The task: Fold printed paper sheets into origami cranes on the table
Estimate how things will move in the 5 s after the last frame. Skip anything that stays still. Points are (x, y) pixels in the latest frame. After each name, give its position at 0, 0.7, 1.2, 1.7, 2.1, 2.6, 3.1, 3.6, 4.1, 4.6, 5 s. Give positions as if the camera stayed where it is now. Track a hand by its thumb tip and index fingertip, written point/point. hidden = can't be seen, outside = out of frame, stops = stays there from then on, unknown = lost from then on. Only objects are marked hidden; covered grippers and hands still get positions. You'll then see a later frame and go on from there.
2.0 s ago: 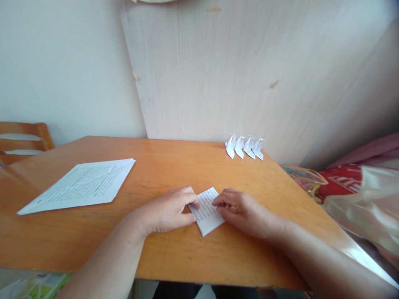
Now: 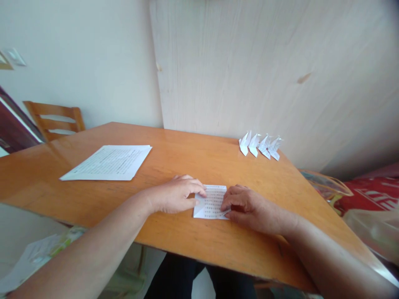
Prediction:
left hand: (201, 202)/(209, 200) (196, 213)/(208, 198) (196, 214)/(207, 199) (197, 209)/(207, 199) (207, 214)/(206, 200) (204, 216)/(206, 200) (204, 215)/(207, 200) (197, 211)/(207, 200) (197, 213)/(206, 199) (199, 217)/(206, 200) (200, 217)/(206, 199)
right hand: (229, 215)/(225, 217) (228, 206)/(227, 209) (222, 198)/(228, 205) (223, 200)/(230, 205) (222, 200)/(229, 205) (223, 200)/(229, 204) (224, 201)/(227, 202) (223, 199)/(224, 197) (219, 213)/(213, 210) (209, 213)/(213, 220) (209, 213)/(209, 219)

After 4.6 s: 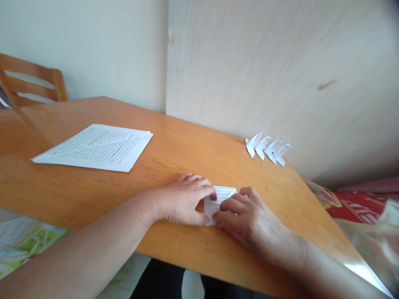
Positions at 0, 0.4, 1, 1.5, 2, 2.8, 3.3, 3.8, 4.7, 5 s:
left hand: (209, 223)/(216, 203) (210, 223)/(216, 202) (206, 221)/(217, 204) (205, 218)/(218, 203) (214, 224)/(217, 203) (211, 223)/(216, 203) (210, 220)/(224, 208) (212, 219)/(229, 219) stops
right hand: (222, 220)/(224, 227) (221, 220)/(221, 227) (219, 215)/(218, 222) (220, 215)/(219, 221) (222, 216)/(221, 220) (233, 206)/(236, 208) (235, 204)/(240, 209) (235, 203)/(240, 208) (234, 203)/(238, 205) (233, 202)/(237, 201)

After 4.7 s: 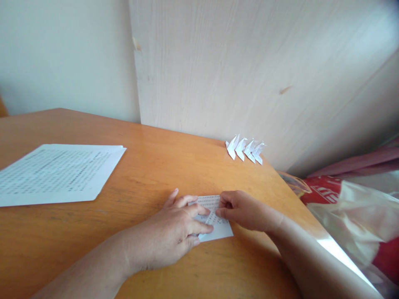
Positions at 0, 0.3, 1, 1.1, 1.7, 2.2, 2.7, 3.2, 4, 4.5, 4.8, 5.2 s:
left hand: (200, 237)/(218, 236) (198, 236)/(218, 235) (210, 229)/(214, 233) (209, 228)/(215, 229) (208, 229)/(215, 228) (206, 228)/(215, 228) (206, 228)/(214, 228) (206, 228)/(214, 228) (210, 228)/(219, 223) (207, 228)/(216, 218) (203, 223)/(213, 223) (202, 224)/(212, 225)
right hand: (221, 212)/(225, 214) (220, 212)/(224, 209) (220, 213)/(222, 207) (220, 213)/(221, 207) (221, 211)/(220, 206) (221, 214)/(225, 207) (226, 215)/(228, 207) (233, 211)/(226, 211) (227, 232)/(223, 232) (223, 240)/(215, 227) (218, 244)/(218, 245) (209, 253)/(209, 258)

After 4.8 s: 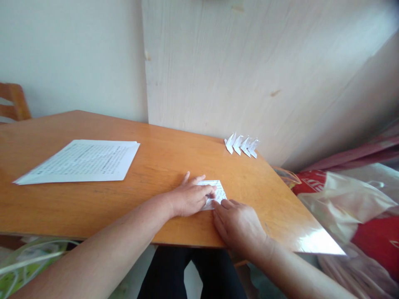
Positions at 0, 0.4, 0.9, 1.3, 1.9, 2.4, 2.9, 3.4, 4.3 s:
right hand: (218, 213)/(218, 215) (212, 218)/(212, 222) (211, 219)/(207, 219) (203, 226)/(201, 227) (221, 210)/(214, 213) (229, 195)/(230, 198) (226, 192)/(231, 197) (219, 191)/(228, 198) (220, 195)/(223, 199)

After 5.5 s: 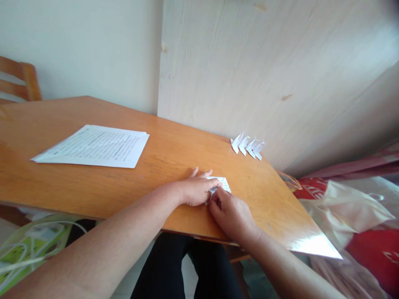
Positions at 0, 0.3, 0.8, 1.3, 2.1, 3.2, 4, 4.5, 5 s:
left hand: (210, 194)/(222, 191) (212, 194)/(222, 191) (212, 194)/(218, 190) (212, 188)/(208, 192) (205, 181)/(211, 186) (206, 200)/(211, 186) (208, 199)/(211, 187) (209, 195)/(207, 190) (216, 184)/(209, 191)
right hand: (213, 200)/(215, 203) (211, 205)/(213, 210) (234, 221)/(234, 226) (246, 208)/(240, 203) (240, 194)/(232, 194) (218, 202)/(213, 197) (222, 197)/(218, 197) (232, 188)/(228, 189) (231, 196)/(228, 197)

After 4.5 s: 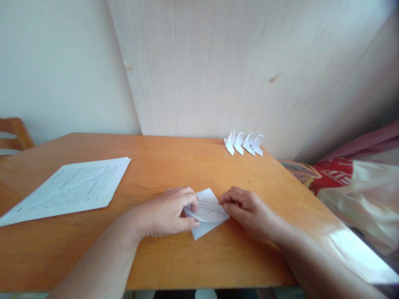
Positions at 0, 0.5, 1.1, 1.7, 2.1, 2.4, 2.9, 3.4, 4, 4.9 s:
left hand: (197, 223)/(194, 215) (202, 207)/(199, 216) (200, 205)/(195, 215) (198, 207)/(191, 214) (198, 208)/(192, 213) (196, 208)/(193, 211) (194, 210)/(197, 202) (196, 208)/(199, 207) stops
right hand: (226, 206)/(221, 209) (228, 216)/(224, 218) (235, 216)/(229, 217) (230, 212)/(230, 218) (229, 213)/(230, 219) (229, 212)/(231, 218) (228, 213)/(231, 220) (230, 214)/(232, 219) (235, 213)/(233, 216) (220, 230)/(210, 232)

